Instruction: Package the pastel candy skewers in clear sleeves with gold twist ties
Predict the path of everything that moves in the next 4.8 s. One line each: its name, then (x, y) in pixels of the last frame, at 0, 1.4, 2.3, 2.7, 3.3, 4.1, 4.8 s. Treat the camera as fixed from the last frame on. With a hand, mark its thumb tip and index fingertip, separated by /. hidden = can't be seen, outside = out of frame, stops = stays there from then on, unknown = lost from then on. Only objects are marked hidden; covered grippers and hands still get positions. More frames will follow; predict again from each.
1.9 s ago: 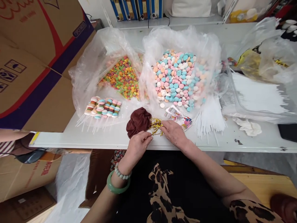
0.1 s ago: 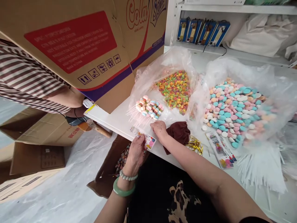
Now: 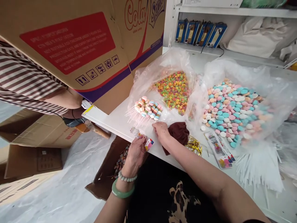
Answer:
pastel candy skewer: hidden (198, 132) (188, 130) (188, 131) (190, 130) (182, 132) (187, 129)
clear printed sleeve: (143, 139) (187, 141) (180, 142) (178, 142) (176, 138) (175, 137) (177, 138)
left hand: (147, 136)/(144, 137) (194, 138)/(189, 141) (177, 129)/(175, 132) (170, 130)/(171, 131) (189, 142)/(184, 143) (184, 139)/(181, 140) (184, 136)/(184, 140)
right hand: (153, 125)/(155, 126) (201, 148)/(201, 153) (196, 150)/(197, 153) (195, 150)/(197, 154) (194, 150)/(195, 153) (188, 150)/(190, 152) (192, 148)/(193, 151)

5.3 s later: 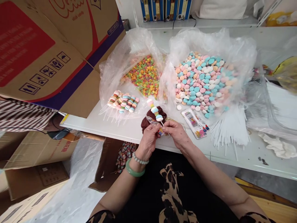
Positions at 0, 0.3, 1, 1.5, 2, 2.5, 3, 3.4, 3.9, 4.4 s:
pastel candy skewer: (155, 111) (154, 112) (154, 122) (154, 123) stops
clear printed sleeve: (155, 125) (157, 125) (136, 112) (132, 110) (132, 113) (134, 117) (139, 115) (140, 115) (142, 113) (137, 112)
left hand: (160, 122)/(159, 125) (157, 120)/(157, 122) (133, 111)/(134, 111) (131, 110)/(131, 111) (136, 114)/(138, 117) (138, 115)/(140, 117) (144, 118)/(146, 119) (144, 118)/(147, 119) (149, 119)/(152, 121) (135, 110)/(141, 110)
right hand: (163, 128)/(166, 131) (165, 126)/(167, 129) (171, 137)/(174, 142) (172, 137)/(172, 141) (170, 136)/(171, 140) (171, 135)/(171, 140) (164, 140)/(166, 141) (168, 135)/(169, 139) stops

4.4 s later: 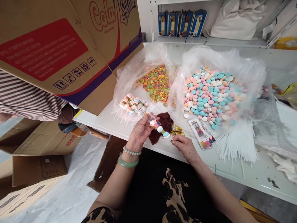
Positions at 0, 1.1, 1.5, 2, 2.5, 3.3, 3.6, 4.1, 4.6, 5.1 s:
clear printed sleeve: (147, 116) (152, 120) (155, 121) (148, 122) (147, 122) (145, 121) (147, 120) (150, 122) (152, 124) (152, 125)
left hand: (146, 113)/(151, 114) (158, 123)/(159, 121) (157, 122)/(162, 123) (150, 120)/(152, 126) (153, 123)/(152, 128) (147, 120)/(147, 124) (149, 119)/(150, 122) (153, 124)/(156, 124) (157, 126)/(160, 126) (154, 124)/(157, 124)
right hand: (173, 142)/(175, 145) (171, 143)/(173, 144) (172, 142)/(174, 145) (175, 140)/(174, 145) (175, 141)/(173, 147) (172, 143)/(174, 145) (170, 143)/(172, 148) (169, 144)/(170, 146) (171, 141)/(171, 145) (167, 143)/(168, 148)

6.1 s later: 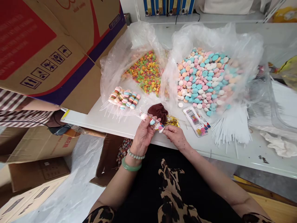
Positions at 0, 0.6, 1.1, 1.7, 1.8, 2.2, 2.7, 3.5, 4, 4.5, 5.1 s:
pastel candy skewer: (152, 121) (154, 122) (156, 121) (157, 118) (156, 118) (156, 118) (152, 121) (159, 117) (161, 117) (159, 116) (158, 117)
clear printed sleeve: (151, 121) (154, 122) (155, 122) (157, 118) (156, 118) (156, 118) (151, 121) (159, 117) (161, 117) (159, 116) (158, 117)
left hand: (151, 116)/(152, 116) (153, 117)/(154, 118) (157, 117)/(158, 119) (161, 127)/(161, 125) (162, 127)/(161, 126) (162, 127)/(161, 127) (157, 121)/(157, 118) (162, 124)/(157, 121) (164, 128)/(166, 125) (165, 127)/(164, 127) (161, 126)/(162, 129)
right hand: (163, 131)/(165, 134) (163, 131)/(165, 135) (163, 127)/(168, 134) (166, 129)/(166, 133) (166, 129)/(166, 134) (164, 128)/(166, 133) (162, 128)/(165, 133) (166, 124)/(169, 131) (168, 125)/(170, 133) (168, 127)/(168, 133) (167, 128)/(166, 132)

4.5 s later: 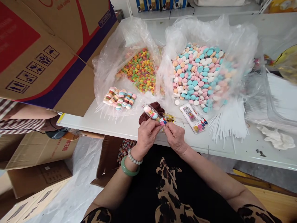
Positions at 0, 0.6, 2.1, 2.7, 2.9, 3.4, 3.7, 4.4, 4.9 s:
pastel candy skewer: (154, 115) (153, 116) (151, 117) (152, 115) (151, 114) (153, 113) (148, 113) stops
clear printed sleeve: (155, 115) (153, 116) (150, 116) (151, 113) (150, 112) (153, 112) (148, 112) (147, 113) (147, 115)
left hand: (161, 126)/(161, 126) (157, 125)/(158, 128) (158, 127)/(159, 130) (158, 121)/(155, 127) (157, 121)/(155, 126) (159, 123)/(160, 123) (158, 120)/(156, 120) (154, 118)/(154, 118) (158, 121)/(159, 129)
right hand: (164, 126)/(164, 131) (163, 127)/(162, 130) (162, 128)/(162, 131) (161, 128)/(161, 133) (162, 128)/(161, 132) (164, 126)/(162, 129) (159, 129)/(158, 133) (158, 132)/(157, 135) (162, 128)/(161, 132)

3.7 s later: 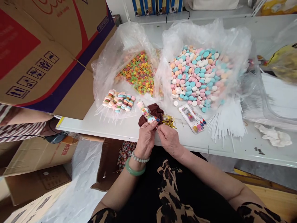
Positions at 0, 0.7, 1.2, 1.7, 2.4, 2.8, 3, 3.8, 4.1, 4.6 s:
clear printed sleeve: (147, 113) (147, 115) (146, 116) (149, 118) (146, 119) (147, 119) (147, 118) (150, 116) (150, 114) (151, 113)
left hand: (157, 121)/(156, 121) (153, 119)/(153, 119) (158, 122)/(159, 130) (163, 126)/(159, 134) (159, 124)/(157, 121) (157, 121)/(156, 124) (155, 121)/(154, 123) (156, 121)/(157, 126) (158, 121)/(157, 120) (155, 119)/(161, 121)
right hand: (159, 130)/(158, 134) (157, 132)/(157, 136) (161, 129)/(161, 133) (163, 127)/(159, 119) (159, 125)/(160, 125) (157, 127)/(160, 131) (156, 129)/(159, 131) (154, 128)/(159, 135) (155, 126)/(157, 133) (154, 128)/(155, 133)

